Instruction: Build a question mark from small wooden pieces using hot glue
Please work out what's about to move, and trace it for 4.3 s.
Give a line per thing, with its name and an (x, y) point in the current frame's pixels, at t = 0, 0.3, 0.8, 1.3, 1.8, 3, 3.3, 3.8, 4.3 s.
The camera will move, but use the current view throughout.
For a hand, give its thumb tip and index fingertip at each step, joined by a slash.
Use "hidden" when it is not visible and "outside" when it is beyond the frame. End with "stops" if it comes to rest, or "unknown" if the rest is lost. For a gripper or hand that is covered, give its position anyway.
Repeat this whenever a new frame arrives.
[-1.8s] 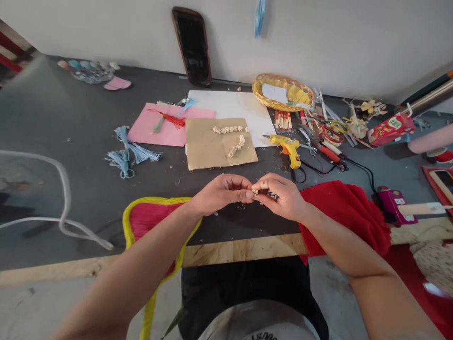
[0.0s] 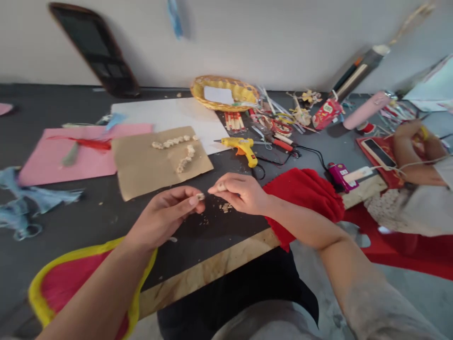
small pale wooden piece: (200, 196) (204, 197) (204, 202) (208, 208) (207, 207) (211, 197) (231, 174) (215, 191) (208, 203)
left hand: (202, 199)/(203, 200) (209, 200)/(204, 199) (207, 206)/(204, 204) (209, 211)/(209, 210) (209, 210)/(208, 211) (208, 209)/(207, 210) (201, 201)/(198, 209) (208, 209)/(208, 201) (206, 205)/(210, 204)
right hand: (215, 194)/(208, 194) (214, 191)/(212, 191) (223, 185)/(218, 186) (210, 212)/(206, 206) (207, 212)/(203, 207) (213, 201)/(211, 198) (233, 174)/(230, 176) (217, 196)/(212, 190) (213, 207)/(201, 195)

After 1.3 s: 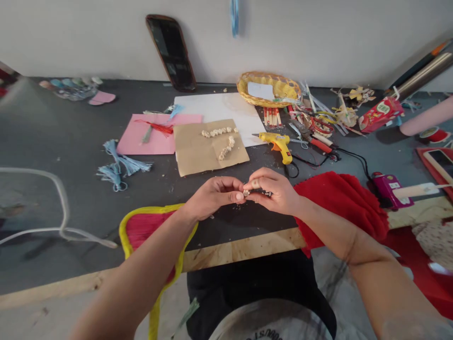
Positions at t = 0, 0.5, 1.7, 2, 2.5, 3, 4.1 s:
small pale wooden piece: (246, 193) (245, 192) (250, 183) (271, 165) (253, 179) (245, 189) (245, 190)
left hand: (247, 196)/(245, 195) (246, 195)/(244, 196) (246, 194)/(243, 195) (241, 185)/(236, 192) (245, 194)/(244, 187) stops
right hand: (247, 197)/(245, 191) (244, 196)/(242, 191) (251, 187)/(250, 184) (274, 165)/(269, 167) (254, 183)/(251, 178) (249, 193)/(241, 180) (250, 192)/(245, 193)

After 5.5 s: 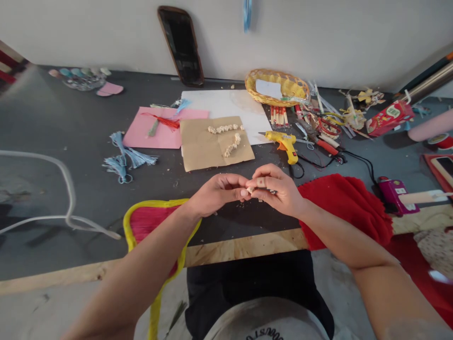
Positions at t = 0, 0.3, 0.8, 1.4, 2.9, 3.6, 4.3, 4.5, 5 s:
right hand: (254, 194)/(247, 186) (254, 194)/(249, 188) (254, 192)/(248, 188) (254, 191)/(248, 185) (253, 192)/(252, 188) (253, 192)/(250, 189) (253, 191)/(250, 186) (253, 190)/(250, 188) (269, 173)/(270, 185)

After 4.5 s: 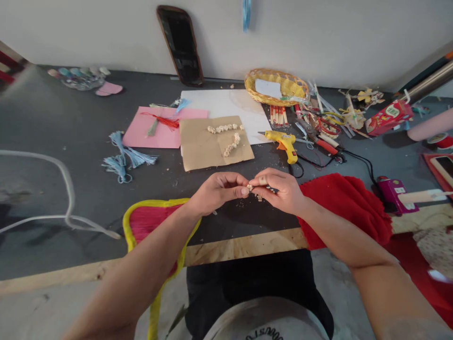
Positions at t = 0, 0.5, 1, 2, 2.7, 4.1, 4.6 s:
left hand: (252, 192)/(249, 190) (250, 188)/(247, 188) (251, 191)/(250, 189) (255, 194)/(248, 199) (253, 194)/(248, 194) stops
right hand: (253, 189)/(250, 187) (268, 172)/(270, 184) (252, 192)/(251, 187) (249, 200)/(249, 192) (254, 195)/(252, 190) stops

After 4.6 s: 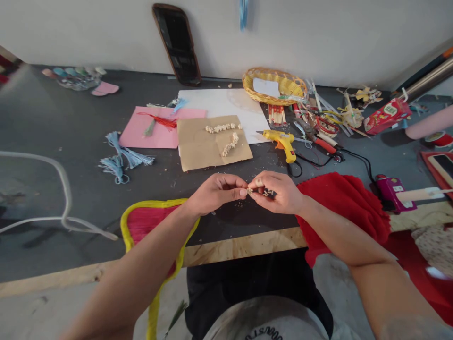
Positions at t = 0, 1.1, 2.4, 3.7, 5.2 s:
small pale wooden piece: (250, 191) (246, 139) (207, 127) (237, 126) (236, 127)
left hand: (251, 193)/(247, 195) (248, 199)/(252, 195) (253, 213)/(260, 206) (253, 209)/(258, 205) (254, 209)/(258, 207)
right hand: (252, 195)/(250, 192) (249, 144)/(249, 138) (209, 131)/(206, 128) (242, 126)/(239, 125) (238, 127)/(243, 132)

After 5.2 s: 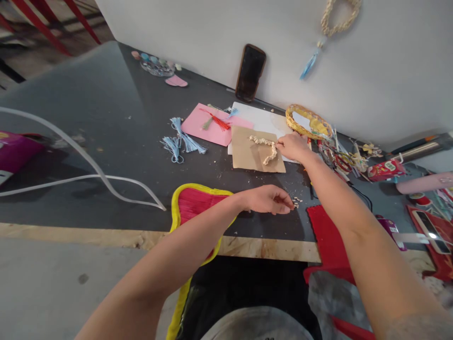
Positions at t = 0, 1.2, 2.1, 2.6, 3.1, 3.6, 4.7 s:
right hand: (277, 145)/(277, 149) (274, 143)/(274, 145) (272, 141)/(275, 146) (269, 147)/(276, 150) (278, 140)/(278, 144) (272, 144)/(275, 146) (301, 152)/(295, 150)

